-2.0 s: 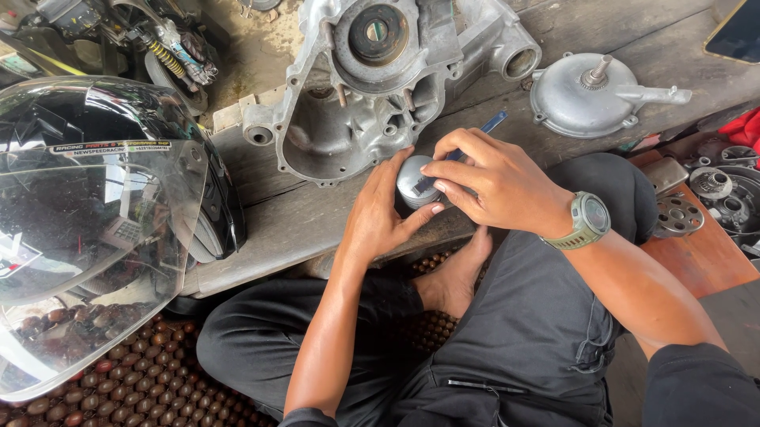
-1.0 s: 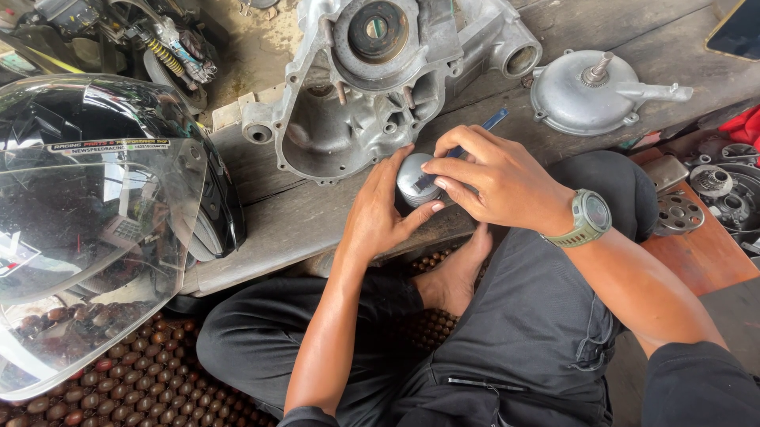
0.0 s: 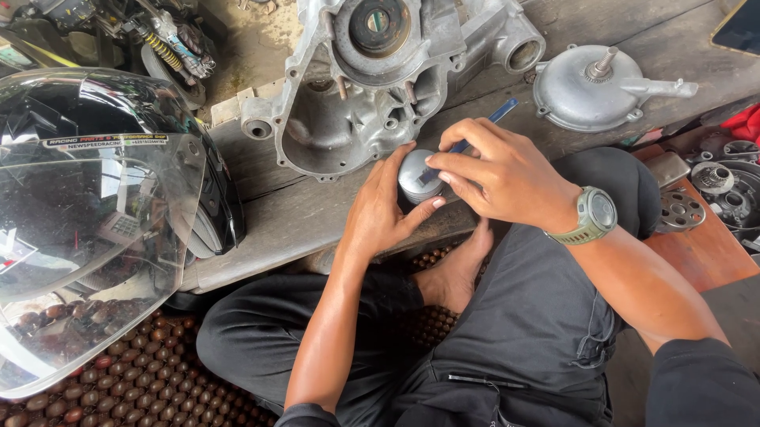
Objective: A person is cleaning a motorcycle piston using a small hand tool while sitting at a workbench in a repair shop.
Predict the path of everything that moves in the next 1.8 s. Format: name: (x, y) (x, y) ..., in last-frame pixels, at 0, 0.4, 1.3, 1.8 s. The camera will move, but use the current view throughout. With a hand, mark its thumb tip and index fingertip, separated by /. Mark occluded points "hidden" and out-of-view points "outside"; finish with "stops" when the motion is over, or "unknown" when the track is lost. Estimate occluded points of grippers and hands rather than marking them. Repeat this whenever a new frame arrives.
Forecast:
silver motorcycle piston: (419, 176) (422, 180) (605, 234) (644, 241)
blue hacksaw blade scraper: (468, 141) (464, 145) (688, 204) (722, 218)
left hand: (444, 200)/(412, 138) (445, 206)/(414, 141) (612, 274)/(628, 209) (638, 282)/(682, 220)
right hand: (444, 172)/(435, 169) (443, 178)/(431, 174) (644, 230)/(633, 222) (671, 238)/(660, 233)

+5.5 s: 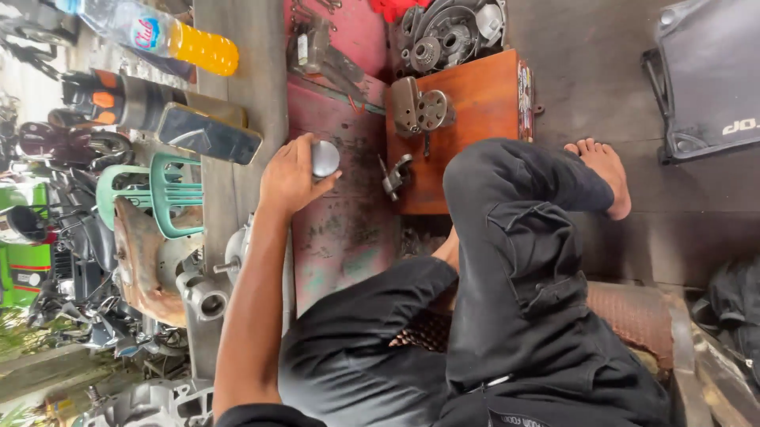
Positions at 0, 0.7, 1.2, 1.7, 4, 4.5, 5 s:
silver motorcycle piston: (323, 159) outside outside outside outside outside outside
left hand: (337, 180)/(312, 146) outside unknown

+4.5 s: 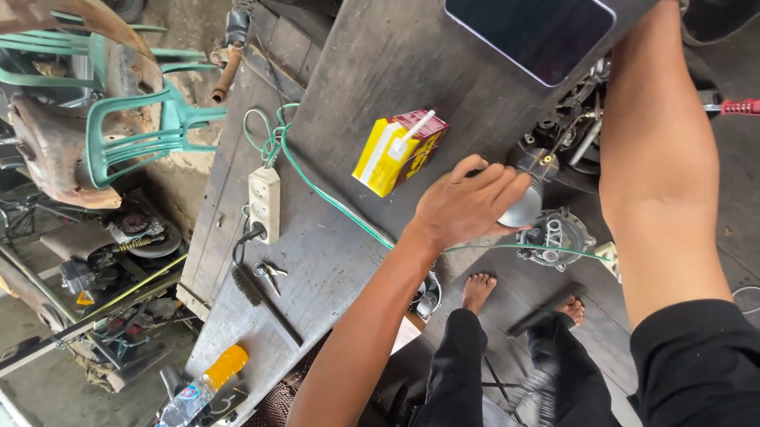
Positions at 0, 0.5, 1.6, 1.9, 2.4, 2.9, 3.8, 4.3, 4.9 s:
silver motorcycle piston: (520, 205) (524, 209) (302, 315) (310, 310) (324, 310) (299, 340) outside outside outside
blue hacksaw blade scraper: hidden hidden (298, 293) (188, 73) (251, 338) (333, 402) outside outside outside
left hand: (527, 228)/(527, 174) (533, 227)/(531, 176) (318, 318)/(285, 300) (325, 314)/(293, 297) (338, 312)/(307, 297) (315, 347)/(282, 324) outside outside outside

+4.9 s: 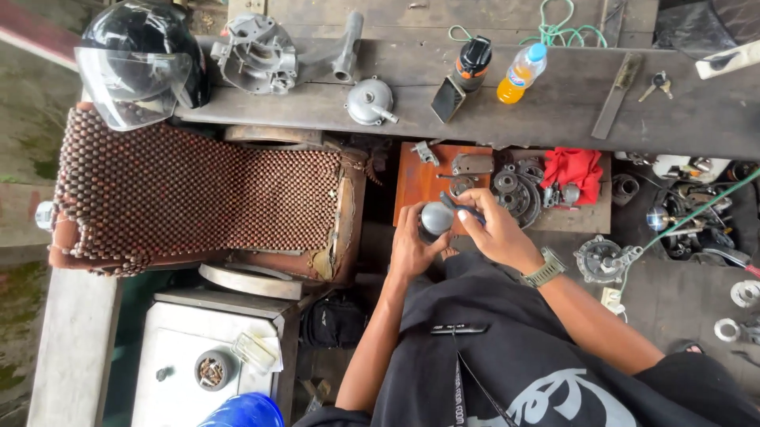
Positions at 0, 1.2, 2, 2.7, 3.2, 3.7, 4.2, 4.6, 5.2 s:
silver motorcycle piston: (436, 219) (375, 181) (363, 190) (344, 128) (367, 96) (377, 93) (368, 117) (325, 140) (298, 144)
blue hacksaw blade scraper: (468, 210) (384, 181) (384, 183) (351, 122) (377, 99) (389, 103) (389, 130) (347, 154) (306, 148)
left hand: (453, 235)/(427, 204) (384, 202)/(377, 164) (375, 208)/(364, 168) (342, 146)/(348, 112) (365, 107)/(372, 81) (370, 106)/(385, 81) (357, 133)/(377, 104) (315, 154)/(333, 128) (291, 156)/(303, 130)
right hand: (461, 210)/(461, 198) (378, 181)/(375, 176) (373, 184)/(370, 181) (331, 133)/(348, 117) (356, 104)/(374, 91) (373, 104)/(390, 91) (378, 131)/(388, 117) (337, 155)/(346, 140) (299, 153)/(306, 135)

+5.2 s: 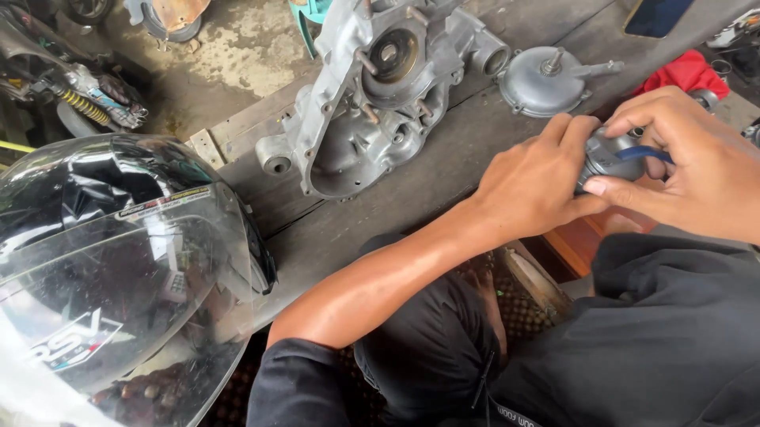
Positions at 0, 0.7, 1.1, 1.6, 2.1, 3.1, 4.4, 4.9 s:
silver motorcycle piston: (610, 161) (495, 157) (477, 154) (480, 183) (441, 198) (427, 189) (438, 183) (439, 184)
blue hacksaw blade scraper: (641, 152) (520, 147) (509, 135) (519, 138) (480, 176) (465, 144) (475, 148) (480, 139)
left hand: (608, 200)/(592, 133) (518, 185)/(479, 138) (503, 178)/(457, 137) (508, 199)/(461, 168) (472, 216)/(423, 182) (454, 203)/(410, 177) (465, 198)/(418, 168) (462, 199)/(415, 171)
right hand: (604, 187)/(607, 133) (518, 169)/(501, 141) (512, 146)/(499, 142) (503, 156)/(495, 153) (466, 188)/(454, 192) (447, 174)/(439, 172) (458, 167)/(451, 169) (463, 163)/(453, 165)

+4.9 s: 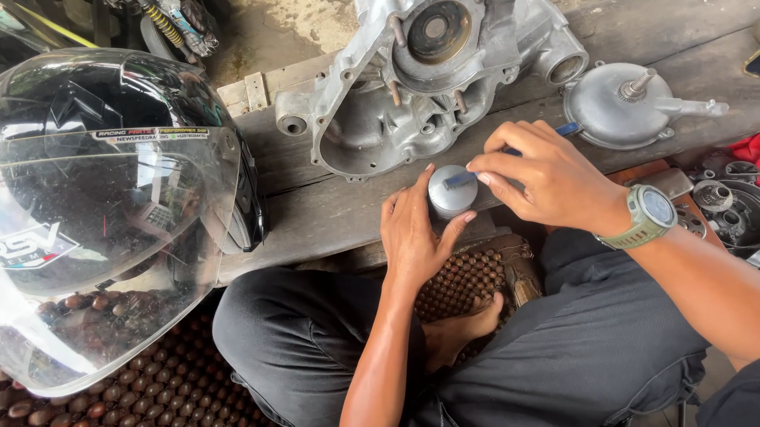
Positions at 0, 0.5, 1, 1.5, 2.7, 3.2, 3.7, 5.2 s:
blue hacksaw blade scraper: (511, 154) (504, 164) (506, 167) (506, 166) (504, 166) (505, 168) (506, 169) (508, 177)
right hand: (483, 176)/(473, 175) (481, 186)/(471, 186) (481, 189)/(473, 188) (480, 187)/(470, 187) (480, 188)/(469, 189) (482, 189)/(467, 188) (483, 189)/(467, 188) (489, 199)/(477, 197)

